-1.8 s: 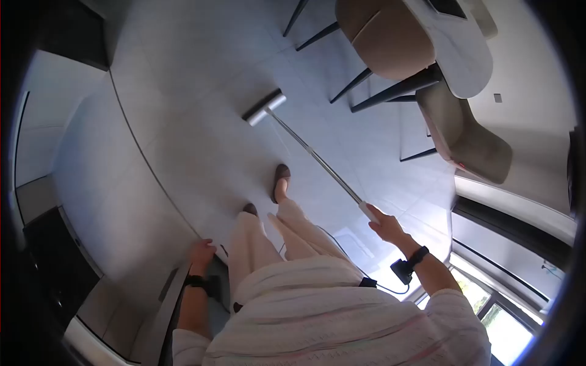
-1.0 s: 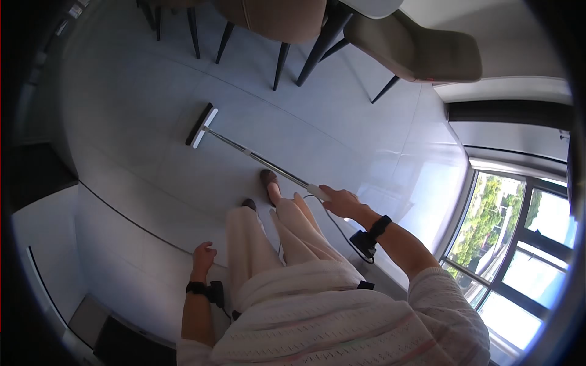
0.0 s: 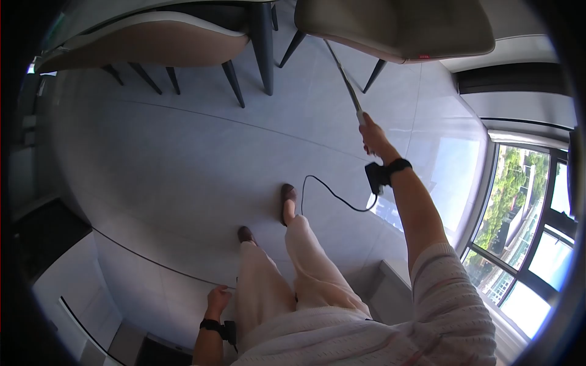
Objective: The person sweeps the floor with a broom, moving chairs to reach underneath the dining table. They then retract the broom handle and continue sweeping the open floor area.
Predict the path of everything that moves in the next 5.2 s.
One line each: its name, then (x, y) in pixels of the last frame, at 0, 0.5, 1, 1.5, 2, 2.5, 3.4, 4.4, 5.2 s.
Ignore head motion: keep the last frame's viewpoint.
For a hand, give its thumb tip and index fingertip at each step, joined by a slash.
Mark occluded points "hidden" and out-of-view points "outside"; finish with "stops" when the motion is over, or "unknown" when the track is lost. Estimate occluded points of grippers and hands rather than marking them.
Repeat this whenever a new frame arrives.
long-handled broom: (341, 70) (346, 176) (268, 190) (152, 142) (179, 86) (177, 117) (179, 97) (197, 114) (167, 145)
left hand: (230, 295)/(226, 288) (217, 271)/(213, 265) (154, 247)/(153, 239) (172, 253)/(172, 243) (186, 259)/(183, 248) (179, 254)/(177, 244) (179, 253)/(178, 245) (171, 247)/(169, 239) (158, 263)/(158, 256)
right hand: (363, 128)/(363, 115) (393, 284)/(396, 266) (272, 291)/(288, 272) (170, 251)/(190, 233) (189, 101)/(193, 99) (194, 174)/(205, 155) (204, 145)/(210, 142) (216, 203)/(222, 193) (201, 242)/(209, 234)

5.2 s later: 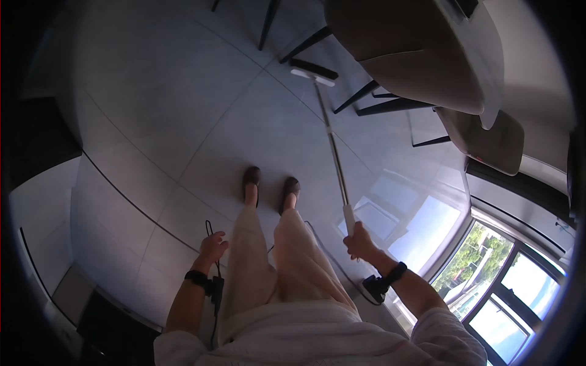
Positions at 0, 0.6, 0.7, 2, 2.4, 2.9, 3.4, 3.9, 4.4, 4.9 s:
long-handled broom: (330, 131) (342, 194) (353, 201) (219, 58) (247, 76) (213, 118) (262, 284) (151, 161) (152, 178) (101, 86)
left hand: (227, 243)/(223, 233) (236, 257)/(231, 250) (241, 259)/(236, 253) (224, 263)/(222, 259) (267, 251)/(265, 248) (291, 257)/(287, 254) (312, 279)/(309, 275) (297, 261)/(294, 258) (260, 241)/(259, 238) (245, 241)/(245, 239)
right hand: (345, 238)/(354, 232) (411, 284)/(414, 274) (415, 275)/(418, 266) (313, 115)/(316, 108) (356, 131)/(357, 122) (384, 140)/(376, 132) (295, 237)/(281, 235) (163, 55)/(157, 60) (155, 50)/(145, 64) outside/(93, 4)

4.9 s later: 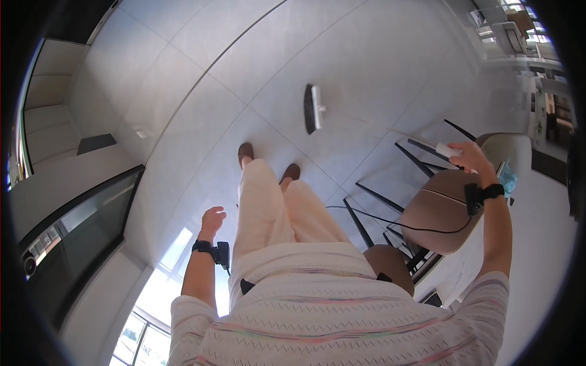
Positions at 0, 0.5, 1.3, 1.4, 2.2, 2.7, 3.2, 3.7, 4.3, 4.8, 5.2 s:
long-handled broom: (380, 129) (351, 101) (232, 96) (261, 79) (317, 2) outside outside (346, 23) (302, 120) (355, 94) (414, 41)
left hand: (225, 215)/(223, 210) (203, 180)/(203, 176) (180, 161)/(180, 159) (184, 163)/(184, 161) (228, 85)/(227, 86) (211, 21)/(211, 23) outside/(217, 1) (228, 10)/(229, 13) (242, 21)/(245, 22) (263, 7)/(264, 9) outside
right hand: (454, 162)/(449, 149) (421, 168)/(422, 160) (309, 99)/(318, 96) (348, 88)/(357, 87) (395, 31)/(404, 38) (438, 26)/(449, 37) (385, 20)/(388, 32) (337, 86)/(348, 86) (226, 224)/(251, 219) (311, 150)/(316, 158) (396, 75)/(397, 84)

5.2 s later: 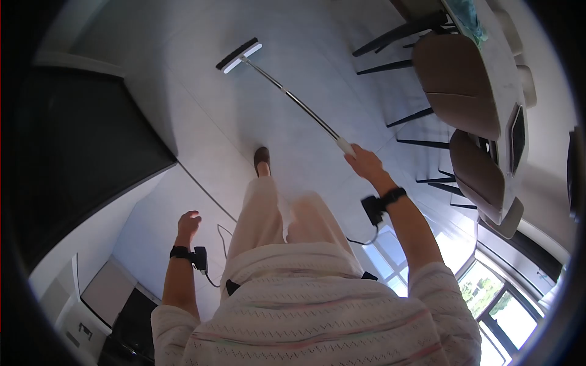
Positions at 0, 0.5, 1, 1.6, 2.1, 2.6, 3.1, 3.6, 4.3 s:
long-handled broom: (285, 91) (379, 166) (352, 79) (372, 79) (374, 81) (396, 112) (377, 130) (406, 106) (405, 85)
left hand: (199, 219)/(197, 215) (241, 202)/(239, 197) (268, 197)/(263, 192) (234, 178)/(232, 174) (237, 164)/(235, 160) (262, 179)/(259, 175) (300, 174)/(298, 169) (295, 186)/(295, 181) (298, 169)/(298, 163)
right hand: (346, 155)/(351, 148) (422, 232)/(426, 228) (406, 144)/(406, 150) (397, 152)/(393, 163) (395, 153)/(390, 166) (418, 189)/(417, 201) (430, 214)/(430, 221) (416, 165)/(412, 174) (412, 94)/(408, 101)

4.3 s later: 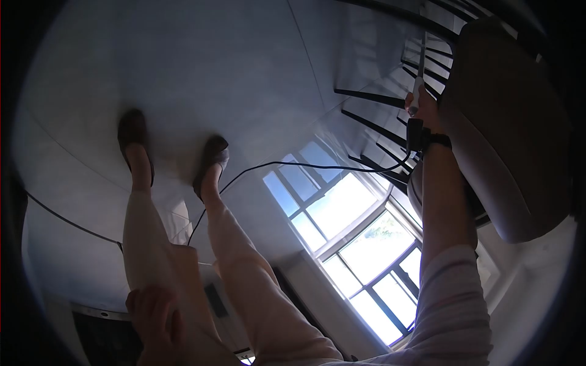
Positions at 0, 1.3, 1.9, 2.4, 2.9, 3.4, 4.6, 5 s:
long-handled broom: (421, 62) (345, 228) hidden (495, 29) hidden hidden hidden hidden
left hand: (178, 314)/(172, 299) (94, 314)/(89, 302) (133, 352)/(123, 336) (181, 348)/(169, 331) (177, 350)/(166, 336) (138, 354)/(129, 337) outside/(125, 338) unknown
right hand: (427, 85)/(414, 90) (370, 343)/(375, 327) (505, 199)/(498, 176) (485, 204)/(482, 185) (529, 227)/(515, 205) unknown

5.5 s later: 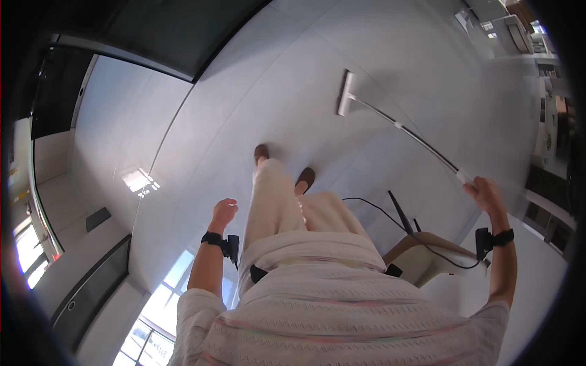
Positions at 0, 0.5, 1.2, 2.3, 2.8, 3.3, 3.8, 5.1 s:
long-handled broom: (398, 125) (242, 99) (375, 56) (371, 58) (398, 78) (345, 135) (323, 154) (464, 52)
left hand: (236, 208)/(236, 204) (210, 163)/(212, 160) (215, 129)/(217, 126) (276, 58)/(275, 59) (294, 4)/(295, 6) (364, 74)/(371, 82) (290, 133)/(323, 161) outside
right hand: (466, 187)/(476, 188) (317, 113)/(328, 114) (453, 111)/(464, 123) (420, 127)/(426, 141) (402, 147)/(404, 165) (242, 164)/(234, 176) (306, 152)/(297, 143) (446, 29)/(440, 24)

